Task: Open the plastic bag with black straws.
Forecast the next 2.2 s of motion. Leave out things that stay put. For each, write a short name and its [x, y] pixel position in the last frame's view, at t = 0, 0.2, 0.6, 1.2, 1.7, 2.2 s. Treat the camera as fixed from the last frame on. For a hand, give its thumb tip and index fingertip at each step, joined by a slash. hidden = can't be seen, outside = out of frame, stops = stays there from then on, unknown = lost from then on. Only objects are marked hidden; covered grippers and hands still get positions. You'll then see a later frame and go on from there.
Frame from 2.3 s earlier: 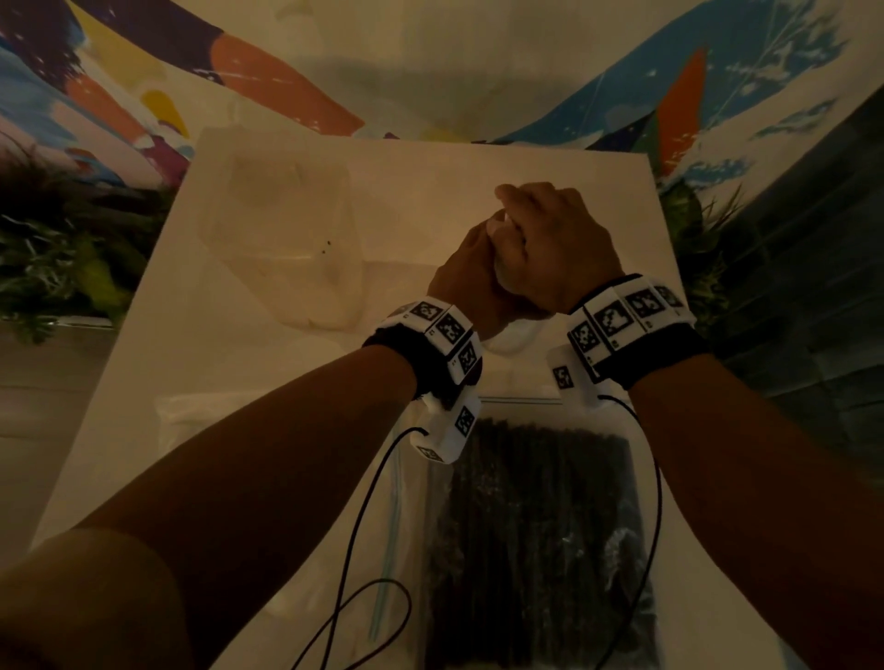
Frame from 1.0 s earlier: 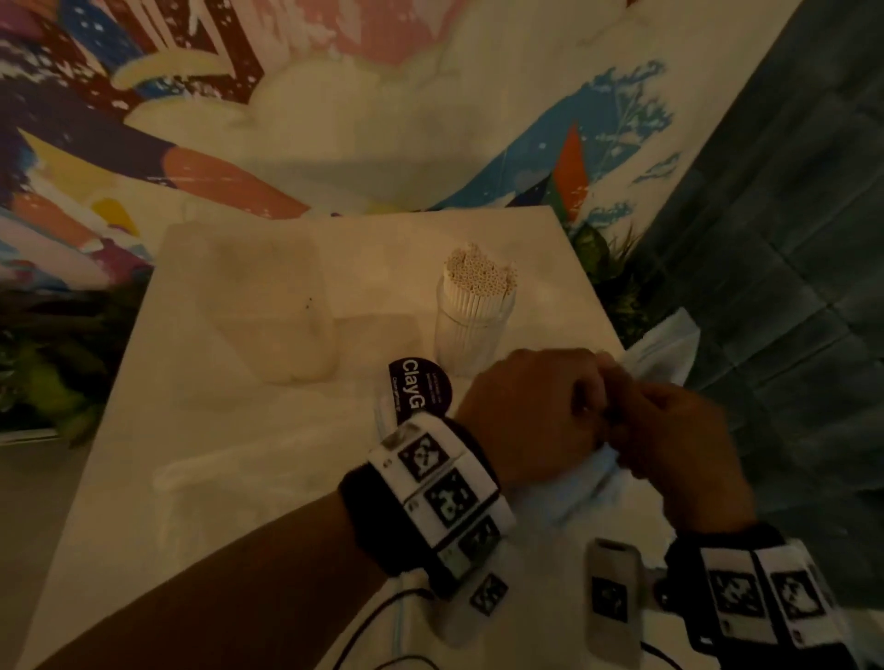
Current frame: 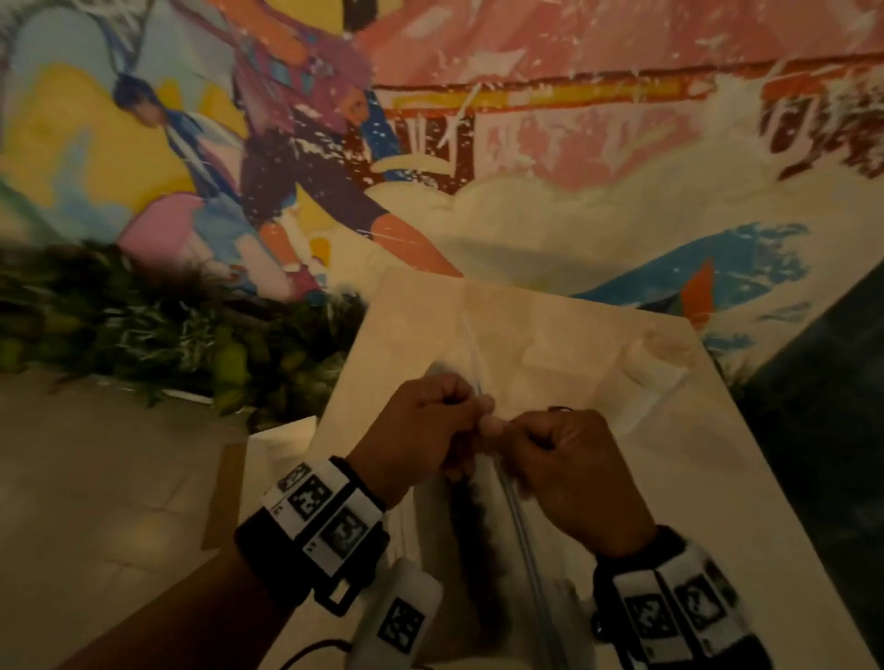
clear zip bag of black straws: [483, 546] [443, 560] [464, 549] [486, 518] [488, 504] [497, 501]
left hand: [487, 399]/[467, 424] [454, 430]/[448, 453] [470, 450]/[464, 465] [474, 374]/[475, 408] [467, 355]/[473, 395] [391, 400]/[412, 413]
right hand: [487, 417]/[510, 477] [462, 444]/[477, 499] [476, 407]/[474, 423] [500, 391]/[468, 393] [495, 415]/[499, 440] [597, 447]/[594, 451]

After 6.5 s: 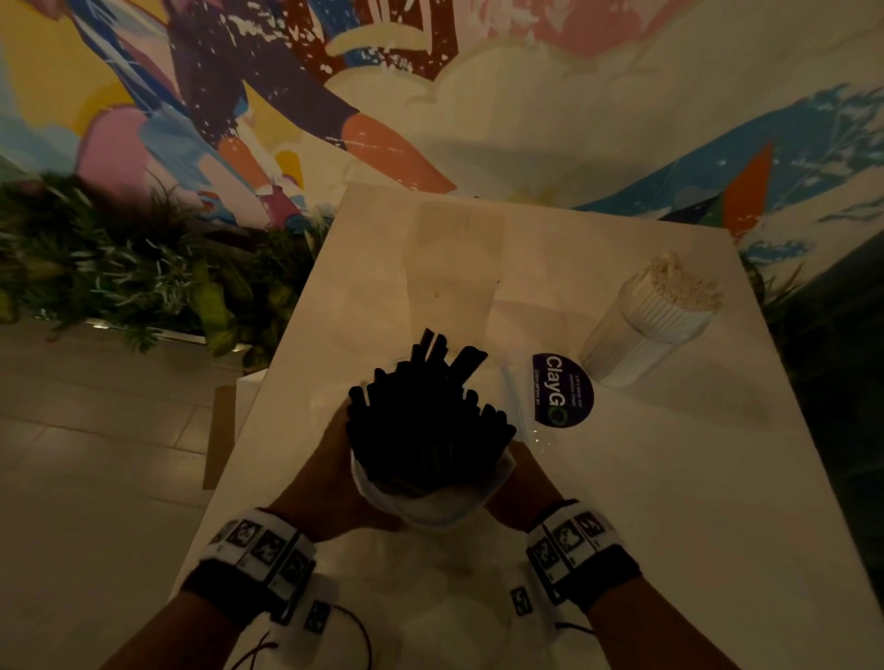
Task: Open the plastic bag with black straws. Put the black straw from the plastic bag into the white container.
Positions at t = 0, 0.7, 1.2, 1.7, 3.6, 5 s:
clear zip bag of black straws: [432, 483] [434, 496] [428, 506] [431, 504] [437, 479] [438, 482]
small bunch of black straws: hidden hidden [516, 431] [522, 426] [547, 156] [469, 257]
left hand: [406, 539]/[375, 400] [415, 506]/[381, 358] [394, 482]/[368, 401] [388, 474]/[365, 409] [389, 461]/[364, 406] [386, 470]/[363, 408]
right hand: [449, 468]/[473, 439] [454, 459]/[474, 343] [466, 442]/[471, 420] [497, 407]/[477, 400] [563, 90]/[583, 79] [598, 117]/[590, 96]

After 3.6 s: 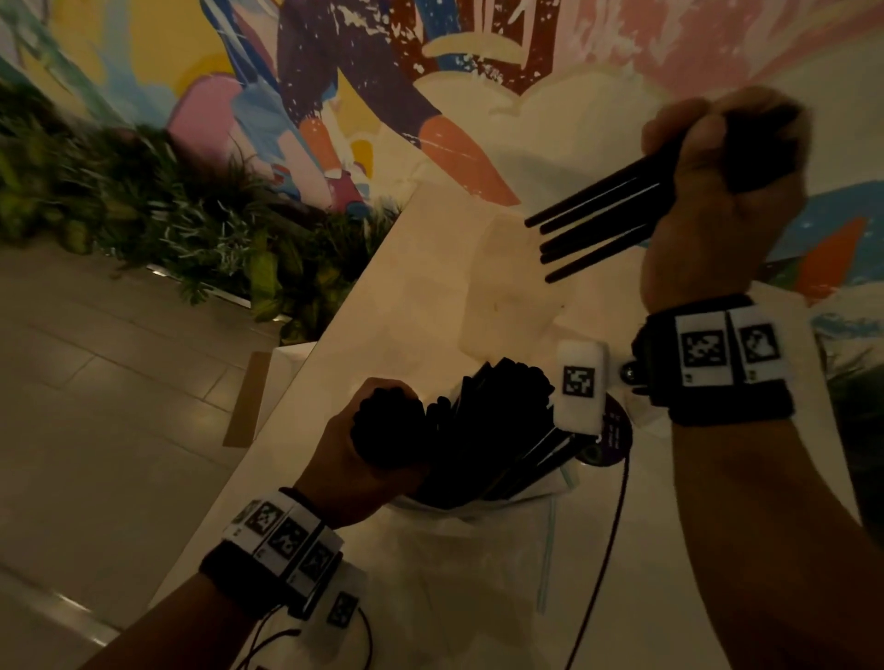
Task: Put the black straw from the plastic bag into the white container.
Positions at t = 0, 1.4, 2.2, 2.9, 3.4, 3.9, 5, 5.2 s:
clear zip bag of black straws: [477, 495] [476, 498] [451, 532] [459, 517] [447, 510] [445, 522] [445, 484] [445, 478]
small bunch of black straws: [656, 193] [533, 277] stops
small bunch of black straws: hidden hidden hidden [565, 450] [545, 460] [540, 450] [632, 200] [649, 154]
left hand: [431, 465]/[417, 406] [426, 474]/[416, 408] [458, 514]/[439, 384] [415, 473]/[399, 409] [405, 462]/[388, 398] [399, 466]/[385, 401] unknown
right hand: [692, 131]/[719, 124] [732, 165]/[724, 143] [489, 454]/[487, 405] [527, 445]/[542, 428] [502, 453]/[528, 434] [503, 444]/[506, 444] unknown

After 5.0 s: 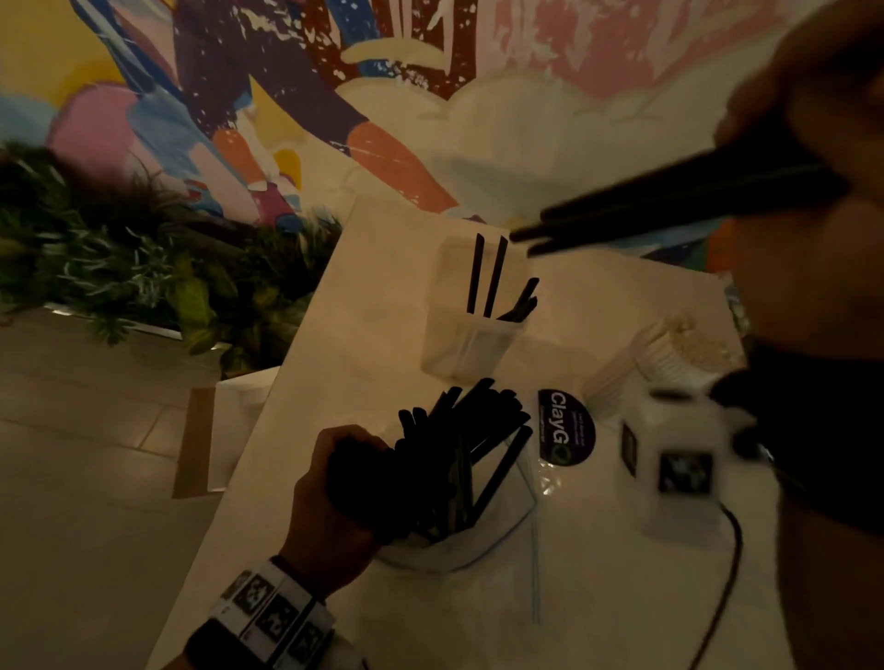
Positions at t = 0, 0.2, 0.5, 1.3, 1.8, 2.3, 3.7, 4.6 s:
clear zip bag of black straws: [444, 535] [443, 528] [435, 519] [471, 538] [468, 560] [473, 559] [441, 588] [432, 565]
small bunch of black straws: [588, 237] [599, 192] [526, 280] hidden hidden hidden hidden hidden

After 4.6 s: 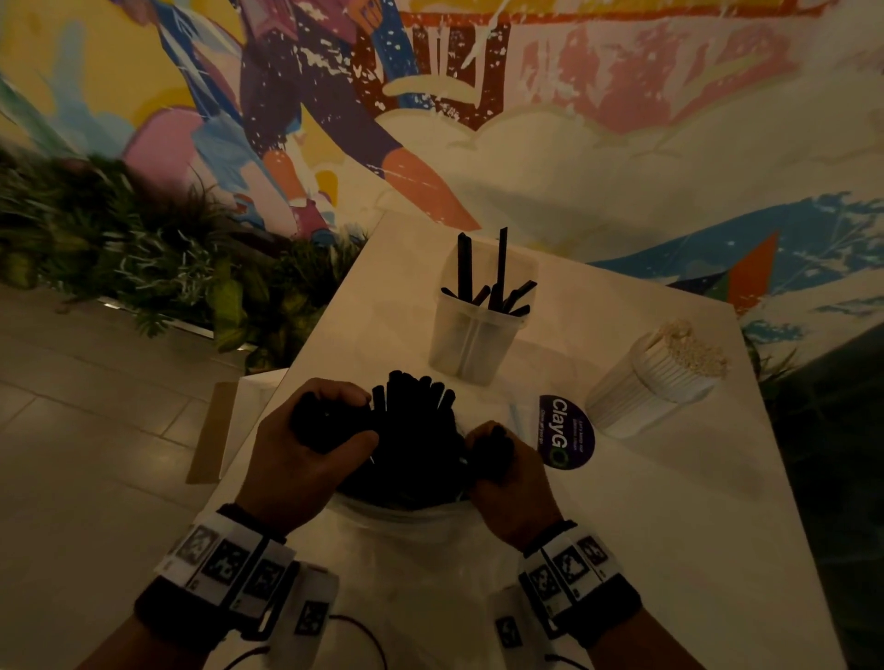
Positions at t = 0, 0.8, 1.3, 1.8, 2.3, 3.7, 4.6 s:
clear zip bag of black straws: [412, 508] [425, 493] [419, 487] [422, 480] [421, 480] [415, 489] [411, 488]
small bunch of black straws: [489, 453] [557, 405] [648, 190] [540, 263] [517, 276] hidden hidden
small bunch of black straws: hidden hidden hidden hidden hidden [469, 420] [484, 436]
left hand: [376, 436]/[365, 405] [383, 429]/[371, 393] [371, 426]/[365, 391] [370, 422]/[362, 388] [368, 423]/[360, 389] [401, 432]/[391, 393] [379, 423]/[374, 393]
right hand: [464, 461]/[469, 459] [532, 385]/[551, 381] [601, 151]/[629, 143] [534, 202]/[539, 232] [507, 245]/[595, 198] [442, 424]/[439, 391] [468, 439]/[457, 437]

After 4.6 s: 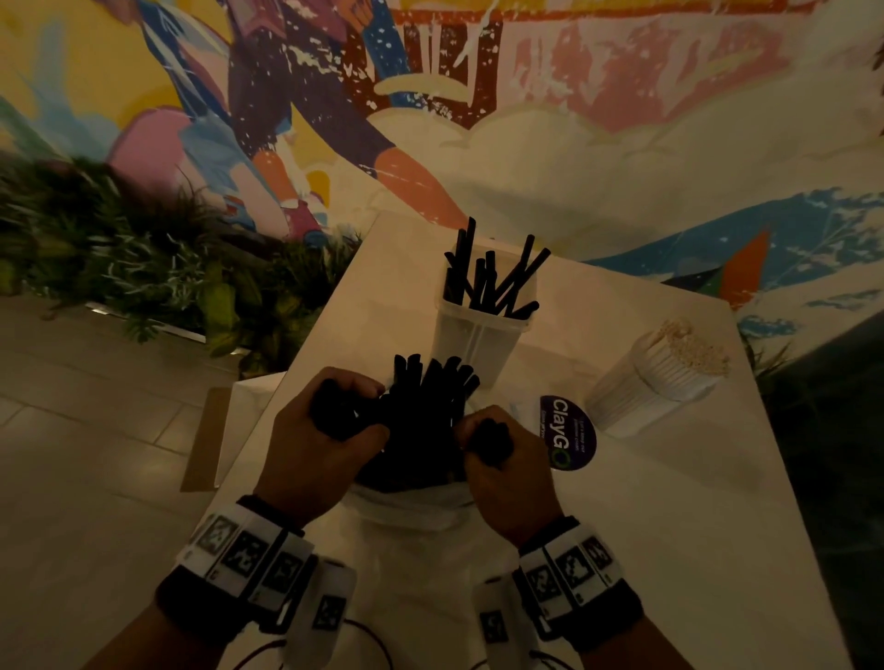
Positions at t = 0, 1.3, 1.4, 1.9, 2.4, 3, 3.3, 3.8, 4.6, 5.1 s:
clear zip bag of black straws: [414, 497] [427, 489] [427, 489] [426, 485] [423, 480] [420, 485] [420, 489] stops
small bunch of black straws: [488, 442] [632, 355] [674, 308] [572, 241] [526, 282] [509, 282] stops
left hand: [380, 431]/[375, 401] [396, 421]/[375, 396] [390, 423]/[373, 395] [388, 424]/[375, 396] [378, 420]/[369, 390] [376, 424]/[364, 398] [374, 424]/[360, 396] [390, 429]/[377, 358] [400, 433]/[398, 393] [397, 429]/[397, 390]
right hand: [471, 445]/[460, 443] [584, 326]/[632, 330] [621, 275]/[673, 274] [557, 204]/[575, 196] [561, 211]/[528, 265] [491, 282]/[527, 242] [501, 342]/[502, 311] [438, 456]/[440, 359] [449, 407]/[464, 407] [448, 403]/[460, 377]

